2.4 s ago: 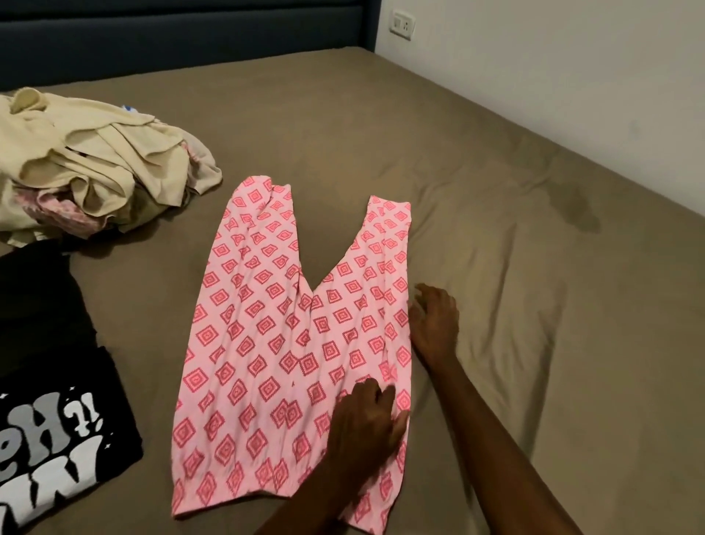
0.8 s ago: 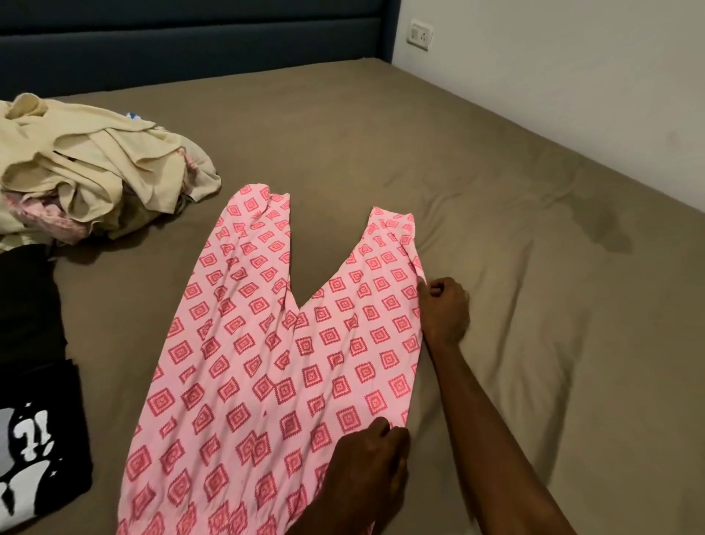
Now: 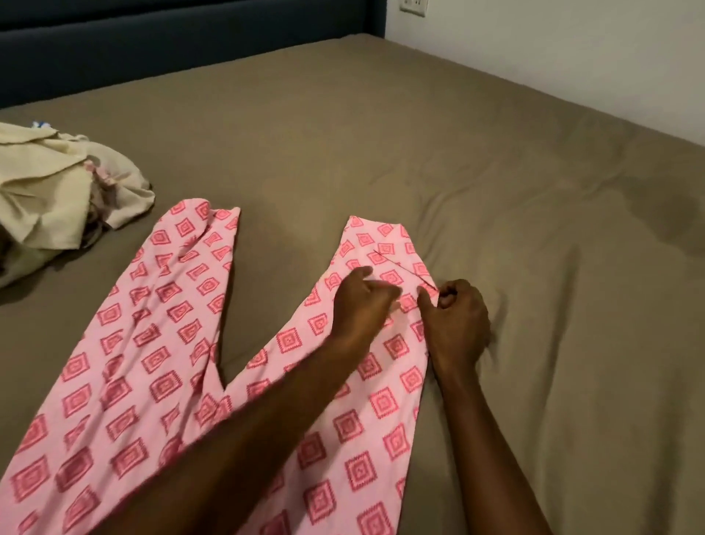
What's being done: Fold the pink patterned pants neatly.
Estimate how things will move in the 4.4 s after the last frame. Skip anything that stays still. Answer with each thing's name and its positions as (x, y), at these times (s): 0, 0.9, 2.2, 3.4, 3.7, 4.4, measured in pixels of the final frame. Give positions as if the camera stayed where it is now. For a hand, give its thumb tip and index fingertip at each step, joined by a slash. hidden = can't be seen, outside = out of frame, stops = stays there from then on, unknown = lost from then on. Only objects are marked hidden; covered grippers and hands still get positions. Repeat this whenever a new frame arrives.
pink patterned pants: (237, 403) (268, 411) (224, 414) (242, 360) (230, 392) (162, 498)
left hand: (399, 288)/(377, 268) (289, 329)/(290, 304) (55, 348)/(57, 358) (136, 218)/(125, 214) (105, 319)/(85, 301) outside
right hand: (423, 289)/(441, 296) (402, 297)/(413, 277) (235, 292)/(239, 296) (226, 293)/(236, 294) (241, 297)/(243, 298) outside/(211, 471)

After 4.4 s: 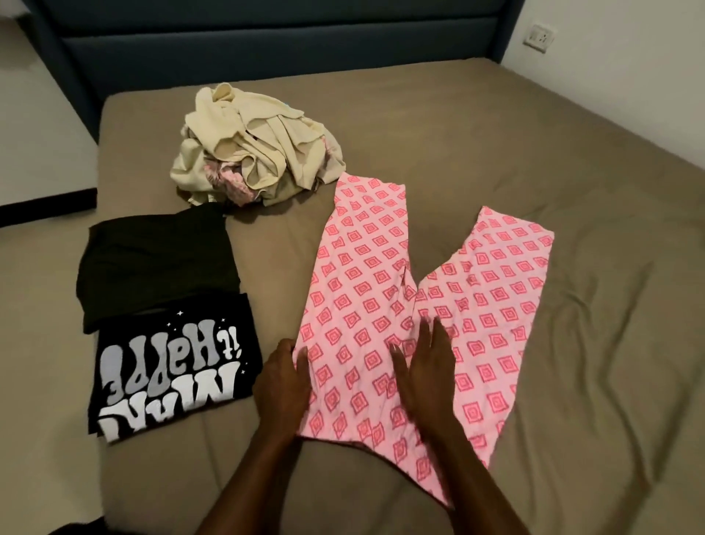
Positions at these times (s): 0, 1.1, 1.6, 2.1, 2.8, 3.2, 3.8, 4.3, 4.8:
pink patterned pants: (413, 320) (411, 340) (402, 324) (403, 328) (402, 327) (410, 353) (465, 347) (467, 351) (472, 359)
left hand: (301, 348)/(295, 353) (300, 377)/(291, 397) (299, 384)/(286, 391) (307, 392)/(298, 378) (305, 386)/(296, 364) (365, 401)/(363, 370) (477, 487)/(475, 472) (486, 507)/(478, 494) (420, 435)/(392, 438)
right hand: (397, 343)/(428, 319) (394, 414)/(437, 383) (296, 299)/(320, 290) (300, 292)/(311, 295) (307, 287)/(310, 279) (386, 263)/(391, 272) (527, 342)/(521, 344) (522, 352)/(524, 356) (482, 433)/(503, 439)

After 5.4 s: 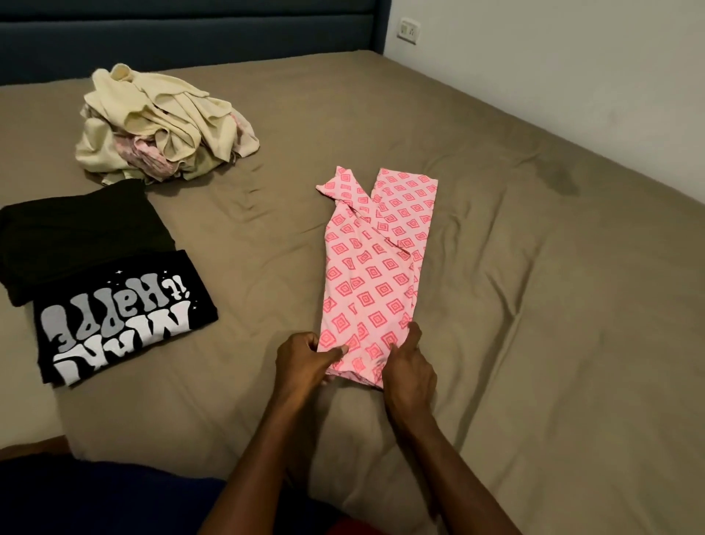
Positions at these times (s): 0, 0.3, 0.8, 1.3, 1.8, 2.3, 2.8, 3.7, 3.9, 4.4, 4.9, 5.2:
pink patterned pants: (373, 274) (373, 289) (375, 291) (371, 269) (374, 245) (390, 237) (402, 231) (389, 227) (392, 224) (389, 226) stops
left hand: (349, 350)/(333, 359) (349, 371)/(330, 378) (324, 340)/(316, 349) (332, 224)/(327, 220) (360, 173)/(349, 161) (419, 178)/(419, 175) (433, 171)/(435, 167) (387, 178)/(381, 183) (397, 170)/(393, 173) (385, 170)/(380, 173) (377, 174)/(375, 167) (386, 181)/(379, 175)
right hand: (394, 343)/(415, 324) (394, 365)/(411, 346) (411, 315)/(419, 314) (383, 247)/(392, 239) (397, 245)/(399, 241) (410, 233)/(419, 243) (414, 238)/(420, 243) (409, 235)/(421, 238) (400, 250)/(420, 243) (397, 253)/(418, 245) (399, 249)/(418, 245) (410, 239)/(420, 243)

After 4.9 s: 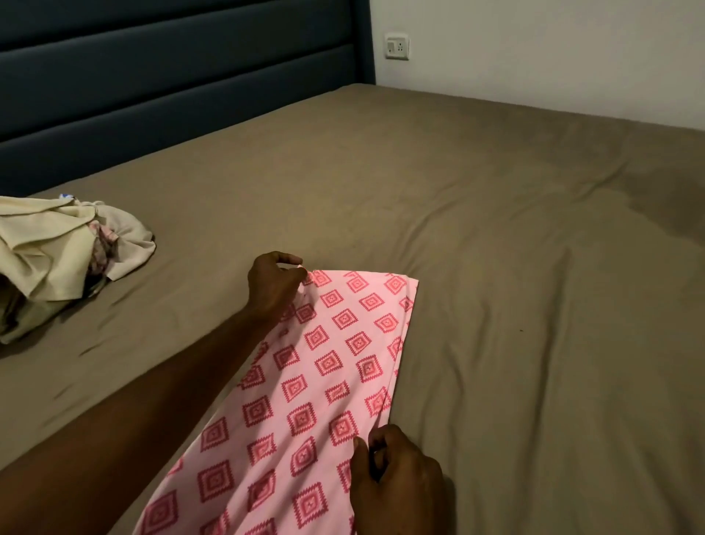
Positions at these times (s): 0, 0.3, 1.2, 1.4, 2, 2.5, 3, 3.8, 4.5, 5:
pink patterned pants: (306, 399) (306, 401) (307, 417) (306, 416) (306, 415) (306, 415) (302, 425) (274, 491) outside outside
left hand: (304, 277)/(300, 265) (322, 285)/(311, 276) (402, 279)/(395, 270) (410, 281)/(395, 271) (399, 271)/(405, 269) (357, 250)/(341, 243) (323, 264)/(316, 261) (223, 413)/(226, 399) (135, 534)/(154, 493) outside/(109, 533)
right hand: (323, 464)/(355, 464) (344, 439)/(362, 457) (359, 429)/(366, 456) (361, 426)/(364, 449) (363, 430)/(367, 446) (371, 428)/(372, 446) (375, 428)/(375, 443) (359, 421)/(382, 445) (361, 445)/(376, 445) (358, 458)/(381, 411)

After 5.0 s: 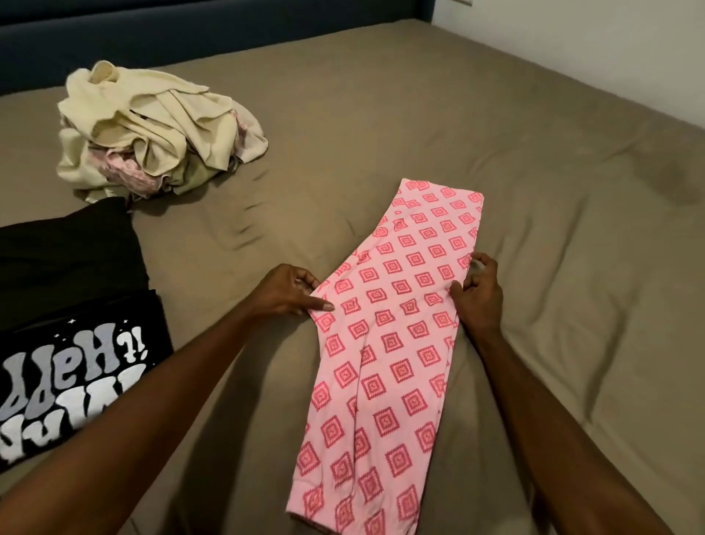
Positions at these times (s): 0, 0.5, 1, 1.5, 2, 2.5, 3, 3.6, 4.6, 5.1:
pink patterned pants: (388, 336) (388, 332) (387, 344) (379, 350) (377, 354) (370, 351) (370, 353) (372, 359) (415, 271) (400, 280)
left hand: (330, 306)/(316, 298) (334, 312)/(320, 301) (330, 307)/(309, 303) (309, 316)/(294, 302) (329, 325)/(306, 313) (315, 331)/(297, 309) (305, 332)/(299, 318) (311, 453)/(342, 402) (364, 291)/(349, 287) (333, 308)/(326, 314)
right hand: (453, 284)/(472, 259) (453, 277)/(471, 263) (460, 318)/(491, 300) (407, 396)/(439, 365) (405, 442)/(440, 404) (399, 461)/(436, 420) (404, 482)/(434, 438) (412, 481)/(418, 429) (468, 287)/(456, 290) (445, 342)/(436, 336)

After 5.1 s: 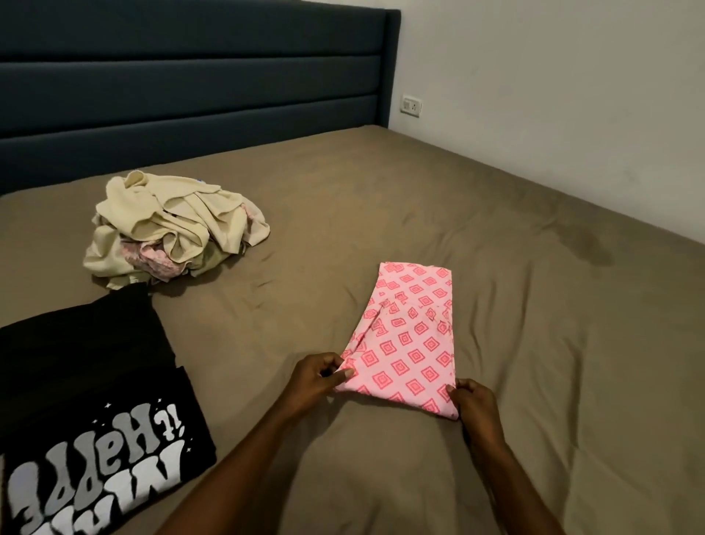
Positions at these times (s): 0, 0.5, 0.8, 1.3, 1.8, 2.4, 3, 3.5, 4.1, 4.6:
pink patterned pants: (405, 342) (392, 431) (390, 444) (390, 457) (395, 471) (390, 461) (390, 461) (400, 451) (392, 349) (392, 353)
left hand: (355, 371)/(346, 378) (327, 514)/(320, 493) outside/(325, 498) outside outside (363, 520)/(364, 456) (310, 500)/(326, 443) (348, 529)/(366, 491) (372, 336)/(372, 337) (362, 360)/(363, 350)
right hand: (448, 393)/(440, 388) (466, 489)/(469, 473) (455, 520)/(464, 490) outside/(468, 510) outside (416, 479)/(416, 431) (470, 498)/(460, 455) (471, 513)/(452, 477) (439, 339)/(427, 346) (432, 359)/(427, 360)

